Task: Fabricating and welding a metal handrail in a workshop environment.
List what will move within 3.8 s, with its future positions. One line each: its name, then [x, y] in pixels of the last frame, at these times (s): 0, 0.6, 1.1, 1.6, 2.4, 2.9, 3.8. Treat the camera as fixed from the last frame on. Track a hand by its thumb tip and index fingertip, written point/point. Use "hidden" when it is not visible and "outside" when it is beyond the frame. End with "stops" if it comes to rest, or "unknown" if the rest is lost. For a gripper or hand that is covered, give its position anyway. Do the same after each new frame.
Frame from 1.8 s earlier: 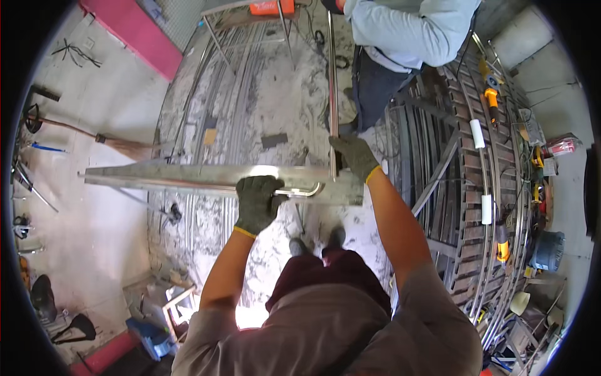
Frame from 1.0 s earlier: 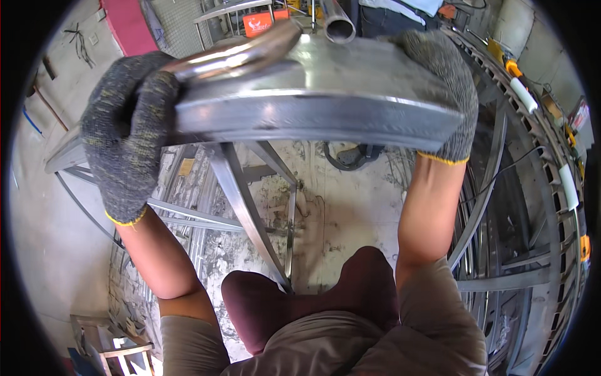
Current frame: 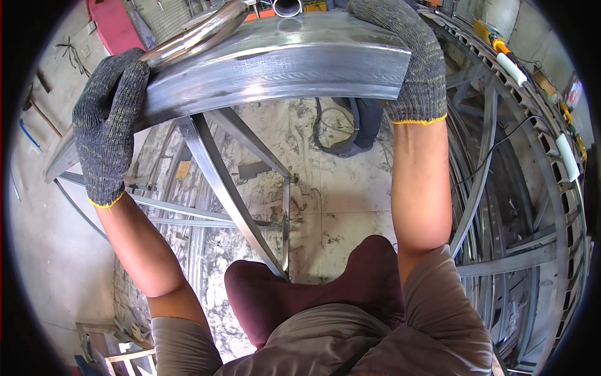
polished steel tube with bent end: [155, 56] [149, 58] [149, 58] [78, 117] [96, 149] [83, 136] [92, 120]
straight polished steel tube: [287, 6] [287, 6] [287, 6] [287, 6] [287, 6] [294, 27] [298, 34]
left hand: [136, 73]/[137, 58] [130, 78]/[132, 57] [137, 73]/[135, 57] [175, 118]/[165, 95] [216, 151]/[213, 131] [206, 151]/[202, 122] [262, 129]/[252, 101]
right hand: [362, 28]/[351, 9] [402, 16]/[383, 2] [398, 17]/[386, 2] [364, 69]/[367, 77] [361, 115]/[365, 116] [303, 41]/[292, 66] [295, 50]/[288, 76]

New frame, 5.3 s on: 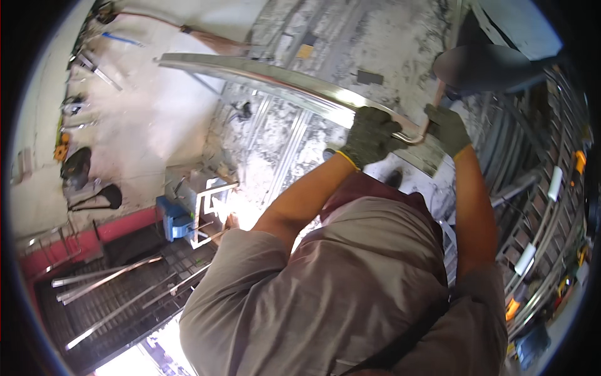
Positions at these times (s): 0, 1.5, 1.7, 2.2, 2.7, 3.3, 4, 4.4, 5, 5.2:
straight polished steel tube: [439, 94] [429, 78] [429, 80] [428, 77] [429, 72] [431, 69] [436, 62] [437, 61] [439, 59] [441, 55]
right hand: [427, 110]/[421, 108] [412, 107]/[414, 116] [413, 107]/[414, 115] [412, 121]/[416, 107] [413, 105]/[413, 118] [413, 111]/[416, 118] [416, 114]/[411, 111] [417, 115]/[412, 110] [416, 106]/[417, 116] [416, 106]/[417, 117]

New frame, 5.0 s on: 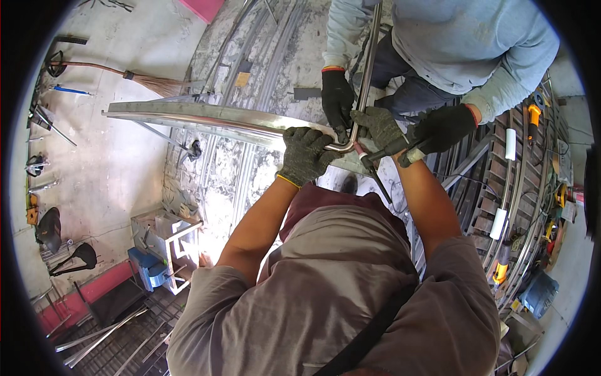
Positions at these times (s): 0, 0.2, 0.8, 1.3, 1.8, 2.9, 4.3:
polished steel tube with bent end: [235, 125] [236, 124] [216, 120] [214, 117] [215, 117] [227, 121] [224, 123]
straight polished steel tube: [371, 61] [372, 57] [378, 53] [376, 55] [375, 55] [377, 49] [373, 46]
right hand: [352, 113]/[355, 123] [352, 113]/[356, 123] [369, 104]/[365, 111] [370, 110]/[364, 107] [367, 113]/[361, 107] [357, 118]/[359, 118] [354, 119]/[348, 113]

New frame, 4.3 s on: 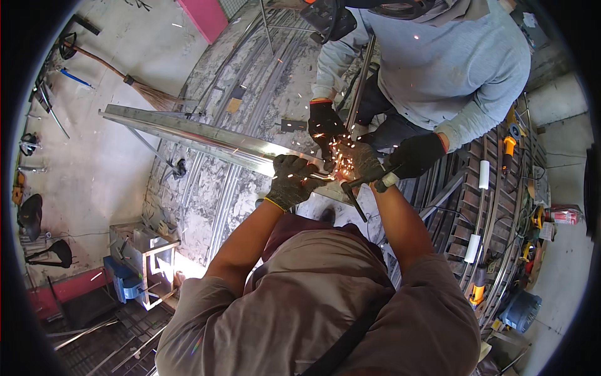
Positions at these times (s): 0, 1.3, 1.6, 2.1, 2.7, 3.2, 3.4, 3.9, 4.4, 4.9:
straight polished steel tube: [361, 86] [339, 101] [353, 98] [360, 80] [359, 84] [357, 91] [356, 96] [354, 96] [354, 98] [356, 103]
right hand: [337, 153]/[332, 147] [319, 152]/[329, 157] [329, 143]/[332, 152] [332, 145]/[335, 156] [333, 145]/[335, 155] [332, 142]/[335, 151] [334, 140]/[336, 152] [333, 158]/[336, 151] [335, 141]/[334, 146] [341, 133]/[336, 140]

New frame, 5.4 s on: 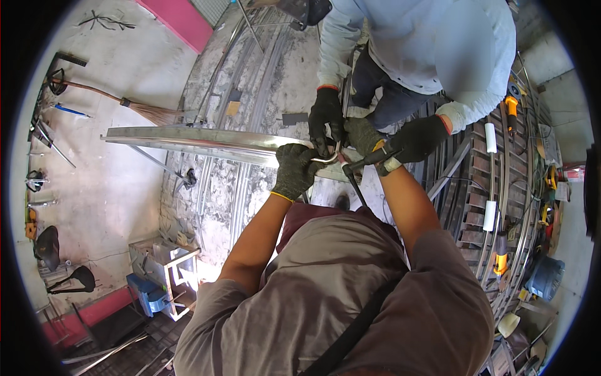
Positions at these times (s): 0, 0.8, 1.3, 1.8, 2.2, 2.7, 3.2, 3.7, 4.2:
polished steel tube with bent end: [224, 145] [221, 146] [217, 146] [217, 146] [218, 146] [218, 146] [210, 148] [210, 147] [219, 148]
left hand: [322, 164]/[317, 155] [323, 164]/[319, 153] [327, 164]/[324, 151] [328, 164]/[324, 151] [328, 165]/[325, 150] [329, 163]/[324, 150] [331, 162]/[327, 152] [334, 162]/[332, 154] [321, 165]/[317, 154]
right hand: [340, 133]/[336, 130] [340, 131]/[335, 128] [347, 137]/[343, 129] [347, 139]/[343, 130] [345, 138]/[342, 128] [347, 135]/[344, 125] [351, 136]/[346, 125] [352, 137]/[348, 128] [338, 130]/[332, 128]

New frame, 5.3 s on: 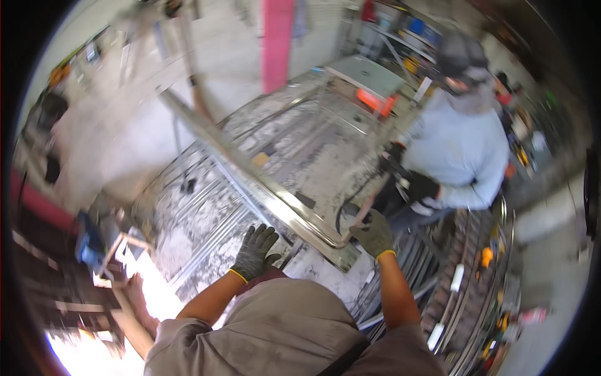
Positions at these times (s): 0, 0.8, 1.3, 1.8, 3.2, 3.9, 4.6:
long steel tube with white sleeves: [434, 337] [434, 337] [434, 337] [434, 337] [441, 327] outside outside
left hand: [277, 257]/[276, 236] [189, 327]/[188, 328] [168, 287]/[168, 283] [200, 266]/[196, 267] [246, 328]/[240, 317] [261, 326]/[260, 314] [343, 374]/[372, 343]
right hand: [349, 235]/[366, 214] [202, 283]/[205, 264] [199, 285]/[211, 266] [243, 332]/[266, 326] outside outside outside

